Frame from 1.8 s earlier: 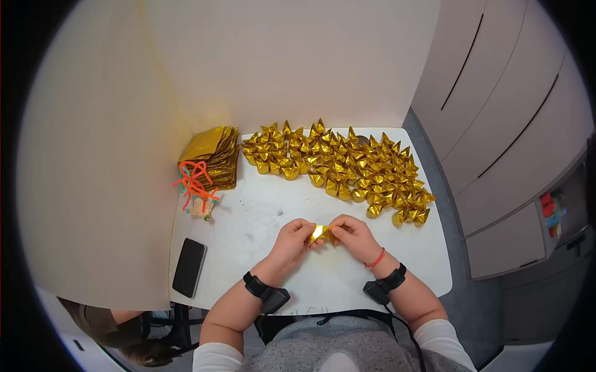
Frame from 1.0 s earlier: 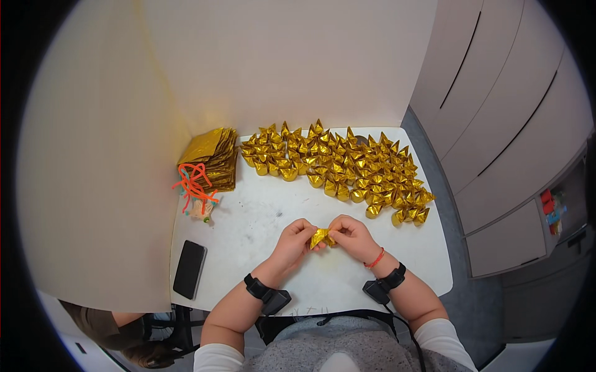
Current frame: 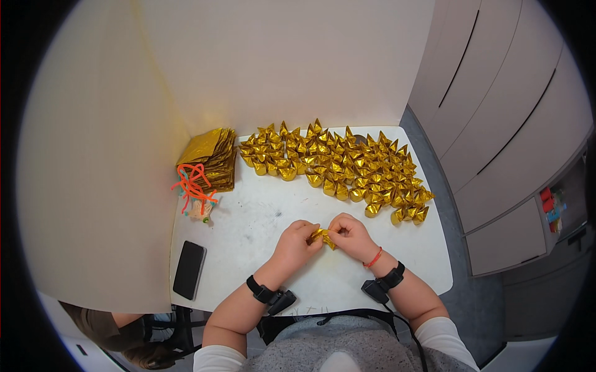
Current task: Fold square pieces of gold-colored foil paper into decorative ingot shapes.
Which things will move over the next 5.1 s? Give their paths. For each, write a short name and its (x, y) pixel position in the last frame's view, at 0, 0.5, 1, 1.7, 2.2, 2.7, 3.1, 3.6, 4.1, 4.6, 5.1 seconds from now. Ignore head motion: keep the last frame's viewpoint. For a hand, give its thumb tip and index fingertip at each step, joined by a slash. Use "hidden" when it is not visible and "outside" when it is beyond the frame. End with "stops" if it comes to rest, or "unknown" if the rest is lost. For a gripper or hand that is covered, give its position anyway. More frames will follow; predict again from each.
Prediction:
left hand: (320, 239)/(319, 227) (318, 236)/(316, 225) (324, 237)/(320, 226) (318, 228)/(319, 222) (322, 234)/(326, 233) (320, 233)/(323, 229) (319, 231)/(322, 227) (315, 230)/(328, 229) (317, 233)/(319, 238) (318, 232)/(322, 237) (317, 227)/(321, 235)
right hand: (328, 234)/(332, 236) (325, 234)/(330, 232) (326, 229)/(330, 221) (327, 234)/(329, 231) (326, 236)/(331, 236) (324, 236)/(332, 235) (328, 235)/(330, 230) (330, 238)/(332, 236) (329, 237)/(327, 238) (330, 233)/(325, 238) (334, 228)/(323, 234)

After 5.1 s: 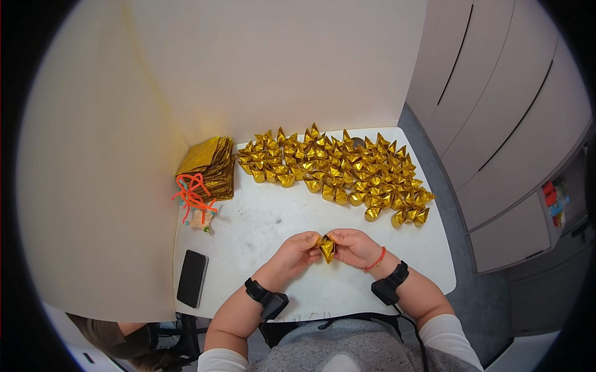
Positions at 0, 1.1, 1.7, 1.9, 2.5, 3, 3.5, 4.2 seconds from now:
gold foil paper ingot: (327, 248) (326, 244) (329, 245) (328, 245) (326, 242) (324, 234) stops

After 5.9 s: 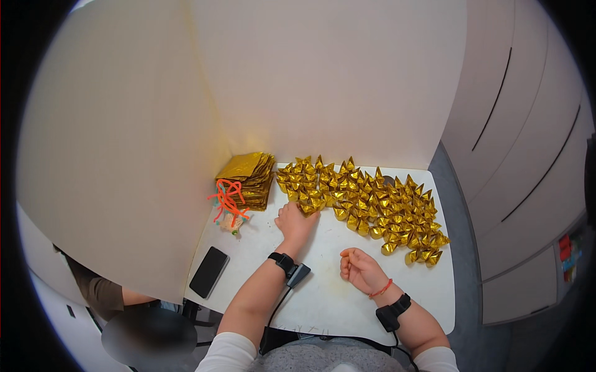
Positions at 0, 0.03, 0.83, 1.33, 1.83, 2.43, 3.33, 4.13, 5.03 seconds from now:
gold foil sheet with tan back: (239, 166) (239, 166) (236, 163) (237, 162) (244, 138) (315, 237) (333, 256) (337, 275) (338, 263)
left hand: (317, 214)/(299, 205) (317, 213)/(299, 205) (253, 166)/(248, 165) (246, 172)/(243, 173) (243, 153)/(242, 154) (284, 233)/(288, 236) (319, 273)/(324, 252) (328, 259)/(329, 251) (319, 268)/(320, 253)

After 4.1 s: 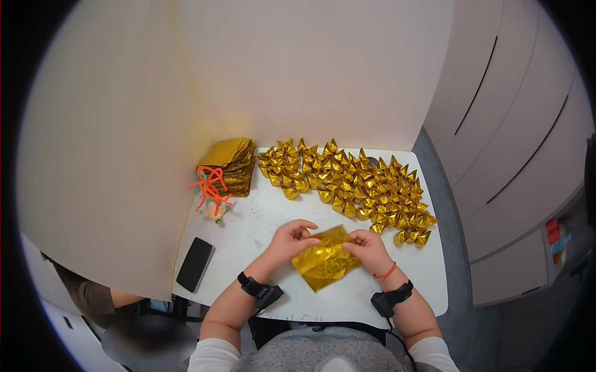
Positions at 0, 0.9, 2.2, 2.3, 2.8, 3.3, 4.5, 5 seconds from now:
left hand: (315, 243)/(315, 235) (306, 253)/(306, 237) (306, 267)/(320, 259) (306, 266)/(320, 259) (321, 268)/(327, 261) stops
right hand: (343, 249)/(340, 243) (343, 254)/(346, 245) (347, 270)/(339, 264) (348, 269)/(341, 264) (343, 262)/(342, 258) (334, 254)/(338, 247) stops

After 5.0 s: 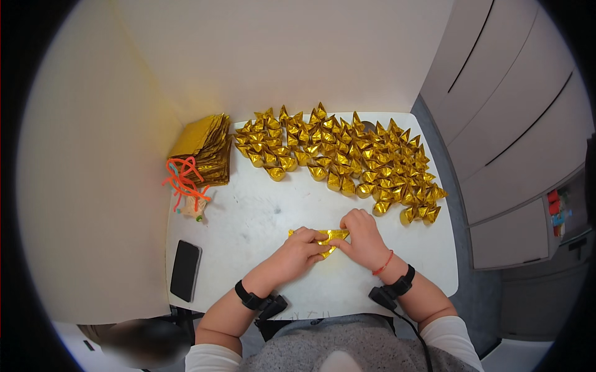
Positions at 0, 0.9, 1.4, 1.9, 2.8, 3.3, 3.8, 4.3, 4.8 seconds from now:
gold foil sheet with tan back: (326, 241) (328, 238) (329, 233) (329, 237) (315, 231) (325, 243) stops
left hand: (323, 259)/(331, 249) (320, 257)/(329, 247) (332, 248)/(327, 243) (331, 254)/(324, 238) (303, 241)/(305, 227) (308, 250)/(320, 234) (316, 243)/(319, 225) (315, 235)/(307, 223) (316, 239)/(311, 234)
right hand: (336, 238)/(344, 229) (349, 223)/(355, 221) (339, 234)/(341, 234) (336, 235)/(340, 233) (322, 266)/(323, 262) (337, 239)/(335, 222) (336, 238)/(338, 230) (352, 239)/(338, 236) (347, 249)/(337, 248)

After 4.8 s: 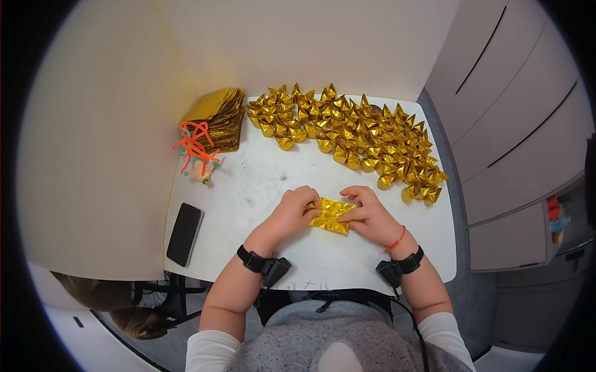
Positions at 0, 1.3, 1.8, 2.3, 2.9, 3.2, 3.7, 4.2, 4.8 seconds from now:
left hand: (319, 211)/(315, 206) (320, 224)/(317, 220) (324, 229)/(329, 213) (323, 229)/(330, 212) (327, 230)/(328, 208) (327, 231)/(328, 208) (327, 231)/(329, 203) (327, 234)/(329, 205) (317, 221)/(315, 206)
right hand: (349, 223)/(340, 221) (336, 216)/(341, 206) (335, 215)/(342, 204) (336, 215)/(340, 203) (337, 215)/(342, 200) (343, 212)/(347, 199) (343, 209)/(347, 196) (347, 207)/(351, 197) (337, 214)/(345, 205)

